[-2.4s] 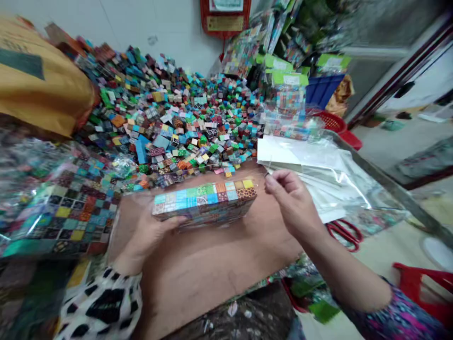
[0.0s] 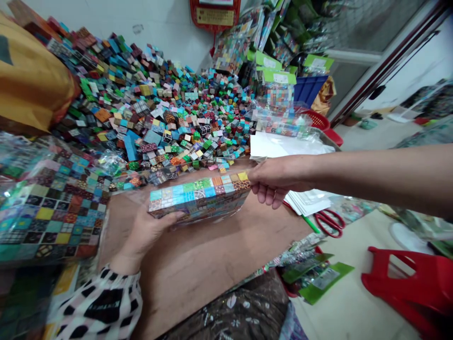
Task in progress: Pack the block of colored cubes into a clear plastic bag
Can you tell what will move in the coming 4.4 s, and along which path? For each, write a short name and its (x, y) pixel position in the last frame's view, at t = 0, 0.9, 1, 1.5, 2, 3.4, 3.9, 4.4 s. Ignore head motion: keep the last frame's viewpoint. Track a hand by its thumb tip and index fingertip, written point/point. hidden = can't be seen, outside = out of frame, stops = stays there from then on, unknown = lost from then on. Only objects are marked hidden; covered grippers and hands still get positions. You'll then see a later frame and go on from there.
clear plastic bag: (199, 206) (199, 205) (200, 205) (200, 205) (200, 204) (197, 197) (200, 196) (196, 197)
left hand: (184, 210)/(170, 196) (184, 210)/(167, 189) (183, 210)/(168, 189) (183, 210)/(167, 191) (185, 209)/(167, 190) (188, 217)/(175, 196) (186, 204)/(166, 183) (187, 211)/(169, 193)
right hand: (239, 187)/(248, 190) (243, 182)/(249, 194) (242, 182)/(250, 193) (245, 184)/(249, 194) (245, 184)/(250, 194) (236, 208)/(230, 176) (232, 200)/(229, 173) (227, 208)/(223, 180)

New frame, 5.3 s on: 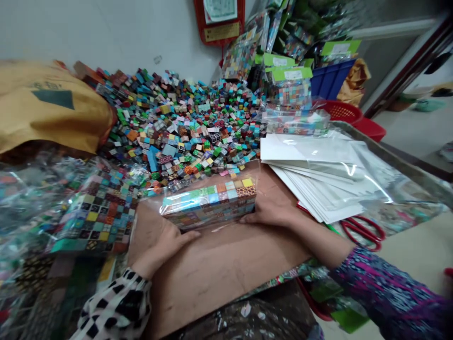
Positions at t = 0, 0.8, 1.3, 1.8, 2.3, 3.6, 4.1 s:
left hand: (197, 230)/(192, 215) (191, 217)/(180, 201) (193, 219)/(185, 205) (199, 222)/(191, 208) (188, 217)/(173, 193) (197, 224)/(194, 213) (178, 211)/(168, 192)
right hand: (240, 222)/(232, 196) (233, 209)/(236, 188) (231, 212)/(229, 194) (235, 218)/(232, 200) (240, 207)/(237, 180) (235, 216)/(231, 202) (235, 216)/(229, 201)

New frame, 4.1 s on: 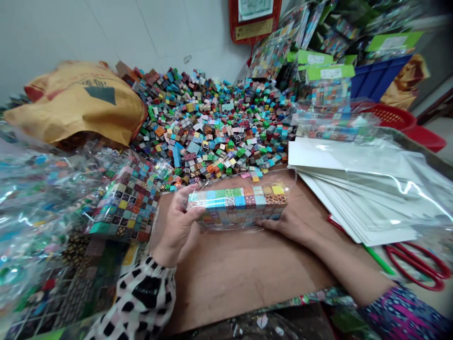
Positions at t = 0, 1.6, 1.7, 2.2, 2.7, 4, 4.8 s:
clear plastic bag: (236, 205) (234, 205) (234, 205) (229, 203) (229, 202) (240, 209) (245, 210)
left hand: (203, 209)/(193, 189) (181, 214)/(179, 206) (178, 211)/(178, 207) (191, 212)/(166, 199) (277, 195)/(272, 167) (295, 181)/(287, 188) (298, 179)/(291, 187)
right hand: (258, 221)/(252, 204) (257, 220)/(252, 204) (257, 221)/(252, 204) (258, 222)/(253, 198) (260, 221)/(254, 197) (276, 210)/(267, 186) (273, 211)/(266, 186)

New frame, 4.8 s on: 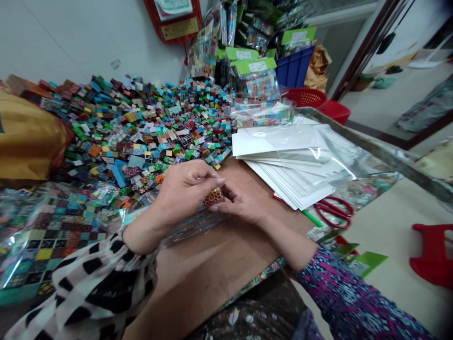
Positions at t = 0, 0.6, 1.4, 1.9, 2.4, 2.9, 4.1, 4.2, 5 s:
block of colored cubes: (180, 219) (181, 217) (184, 218) (182, 220) (182, 219) (177, 207) (173, 209) stops
clear plastic bag: (179, 221) (181, 220) (184, 220) (182, 223) (183, 222) (176, 207) (171, 209) stops
left hand: (220, 177)/(218, 185) (220, 176)/(219, 176) (222, 182)/(221, 193) (219, 181)/(226, 177) (230, 186)/(227, 198) (202, 208)/(215, 199) (214, 200)/(212, 205) (214, 201)/(213, 205) (216, 203)/(217, 202)

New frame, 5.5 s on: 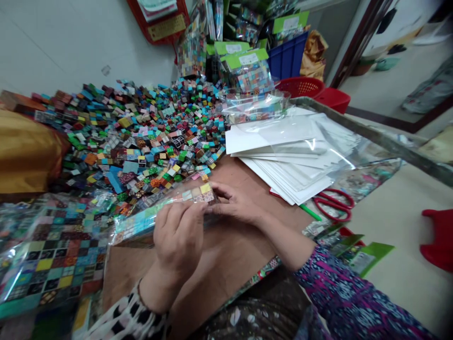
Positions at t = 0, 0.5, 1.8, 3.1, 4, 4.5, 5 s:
block of colored cubes: (164, 214) (165, 213) (164, 215) (163, 215) (157, 222) (153, 224) (152, 228)
clear plastic bag: (161, 214) (162, 213) (161, 215) (161, 215) (154, 222) (150, 224) (149, 228)
left hand: (201, 209)/(206, 206) (206, 206)/(206, 206) (210, 205)/(212, 205) (197, 205)/(204, 201) (198, 208)/(206, 206) (193, 209)/(199, 206) (192, 210)/(200, 209)
right hand: (208, 214)/(198, 188) (208, 212)/(199, 188) (215, 209)/(209, 188) (220, 195)/(219, 199) (211, 201)/(212, 217) (206, 201)/(208, 211) (208, 204)/(213, 214)

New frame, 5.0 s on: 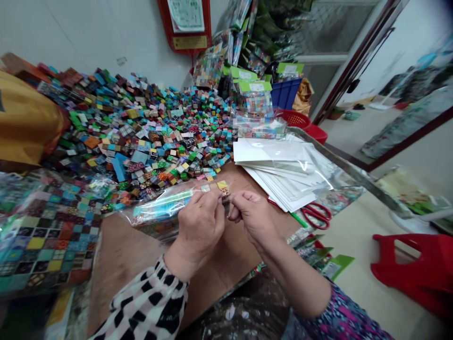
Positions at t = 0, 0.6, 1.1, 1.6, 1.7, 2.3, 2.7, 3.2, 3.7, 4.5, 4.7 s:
left hand: (216, 200)/(223, 199) (219, 201)/(226, 198) (219, 202)/(227, 200) (224, 209)/(230, 199) (224, 208)/(229, 197) (227, 207)/(229, 199) (227, 207)/(231, 200) (226, 206)/(230, 198) (223, 206)/(231, 197) (224, 196)/(218, 181) (225, 194)/(220, 187)
right hand: (230, 197)/(231, 206) (230, 198)/(232, 205) (230, 187)/(223, 188) (228, 188)/(222, 188) (228, 188)/(222, 189) (229, 196)/(233, 200) (228, 196)/(231, 198) (231, 206)/(234, 207) (234, 194)/(232, 190) (235, 192)/(230, 192) (233, 190)/(230, 188)

